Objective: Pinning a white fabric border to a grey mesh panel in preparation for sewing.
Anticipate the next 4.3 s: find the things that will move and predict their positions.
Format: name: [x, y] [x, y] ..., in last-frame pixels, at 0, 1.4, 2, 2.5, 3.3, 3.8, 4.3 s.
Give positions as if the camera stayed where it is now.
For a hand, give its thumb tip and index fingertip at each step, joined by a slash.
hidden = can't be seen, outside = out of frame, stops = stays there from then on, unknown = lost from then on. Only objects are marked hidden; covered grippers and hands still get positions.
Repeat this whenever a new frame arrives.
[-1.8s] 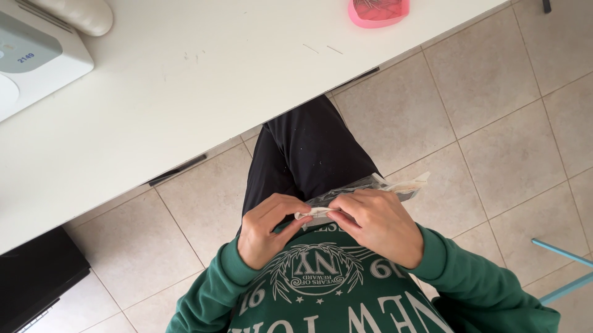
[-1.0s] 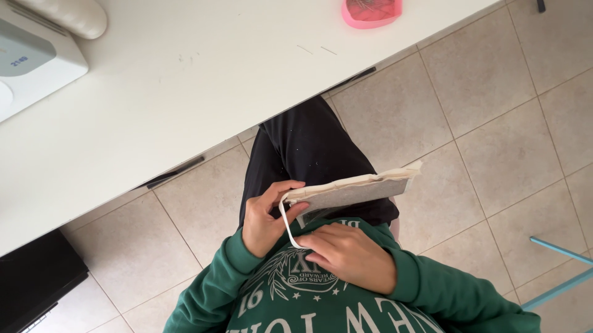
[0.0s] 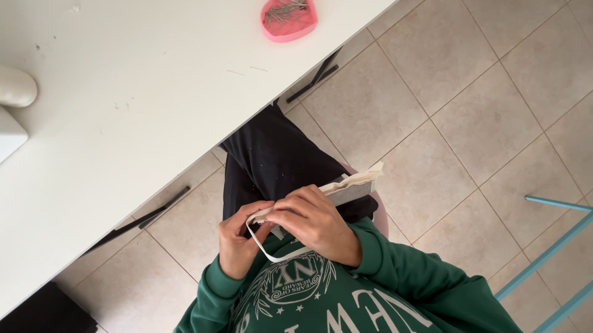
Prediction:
grey mesh panel with white border: [332, 194] [308, 205] [307, 211] [287, 203] [296, 209] [293, 211] [299, 205]
left hand: [277, 221]/[271, 204] [266, 266]/[288, 210] [294, 212]/[300, 213] [271, 211]/[277, 209] [297, 200]/[300, 190] [296, 193]/[300, 192] [298, 195]/[300, 193]
right hand: [269, 219]/[268, 213] [311, 212]/[311, 212] [303, 201]/[303, 200] [207, 90]/[215, 101] [322, 174]/[325, 142] [304, 185]/[302, 186] [333, 158]/[335, 158]

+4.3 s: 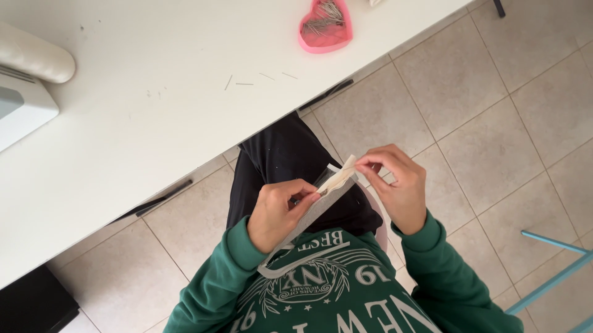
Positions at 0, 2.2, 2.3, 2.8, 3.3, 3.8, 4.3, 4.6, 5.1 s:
grey mesh panel with white border: [317, 203] [316, 217] [326, 237] [312, 224] [303, 224] [300, 228] [301, 225] [300, 226] [307, 222]
left hand: [316, 194]/[319, 193] [290, 235]/[296, 225] [295, 238]/[301, 229] [296, 233]/[287, 216] [287, 227]/[288, 228] [289, 227]/[289, 226] [277, 223]/[270, 217] [281, 212]/[286, 211] [284, 220]/[287, 217]
right hand: [356, 162]/[359, 162] [488, 126]/[478, 128] [427, 137]/[414, 136] [307, 203]/[296, 197] [298, 209]/[288, 211] [296, 215]/[284, 219] [299, 211]/[286, 216] [296, 212]/[287, 220] [299, 210]/[296, 212]

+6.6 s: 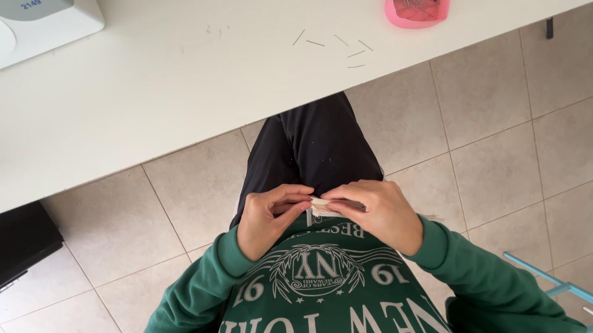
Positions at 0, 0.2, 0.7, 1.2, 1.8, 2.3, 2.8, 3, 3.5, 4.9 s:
grey mesh panel with white border: [332, 211] [333, 214] [333, 209] [333, 212] [335, 211] [351, 213] [344, 213] [344, 215] [344, 214] [344, 219]
left hand: [309, 206]/[312, 189] [310, 207]/[315, 190] [318, 206]/[320, 199] [326, 203]/[326, 196] [321, 204]/[325, 202] [313, 240]/[319, 229] [322, 244]/[326, 232] [322, 244]/[328, 233] [323, 245]/[328, 233] [306, 218]/[309, 213]
right hand: [330, 203]/[329, 203] [328, 202]/[326, 203] [332, 199]/[328, 201] [332, 199]/[328, 202] [338, 204]/[335, 204] [328, 240]/[330, 232] [331, 245]/[335, 233] [332, 246]/[333, 233] [333, 238]/[335, 233] [357, 235]/[347, 219]

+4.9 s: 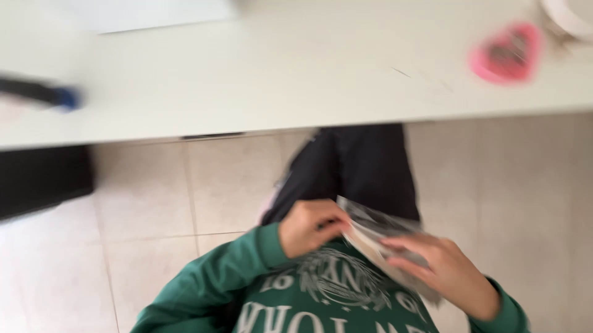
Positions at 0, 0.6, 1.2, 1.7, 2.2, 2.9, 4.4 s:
grey mesh panel with white border: [382, 242] [387, 239] [377, 254] stops
needle with red thread: hidden [47, 120] [43, 143] [137, 179] [328, 252] [362, 252] [414, 198]
left hand: [349, 228]/[352, 225] [275, 206]/[277, 196] [21, 163]/[23, 169] [111, 242]/[125, 236] [310, 258]/[312, 248] [360, 249]/[361, 248] [394, 216]/[399, 218]
right hand: [391, 262]/[382, 245] [384, 231]/[373, 221] [387, 230]/[374, 218] [309, 260]/[289, 234] [337, 244]/[335, 242] [360, 238]/[362, 237] [429, 204]/[417, 202]

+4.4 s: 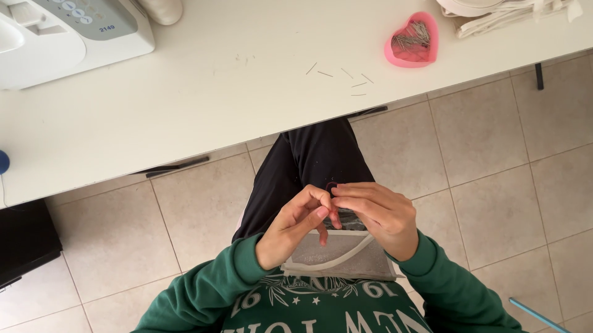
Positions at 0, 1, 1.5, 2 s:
needle with red thread: [331, 189] [343, 204] [373, 213] [398, 204]
left hand: [324, 208]/[331, 210] [311, 200]/[312, 200] [294, 213]/[297, 218] [283, 267]/[286, 243]
right hand: [345, 190]/[333, 192] [430, 200]/[424, 202] [491, 191]/[487, 190] [457, 190]/[452, 194]

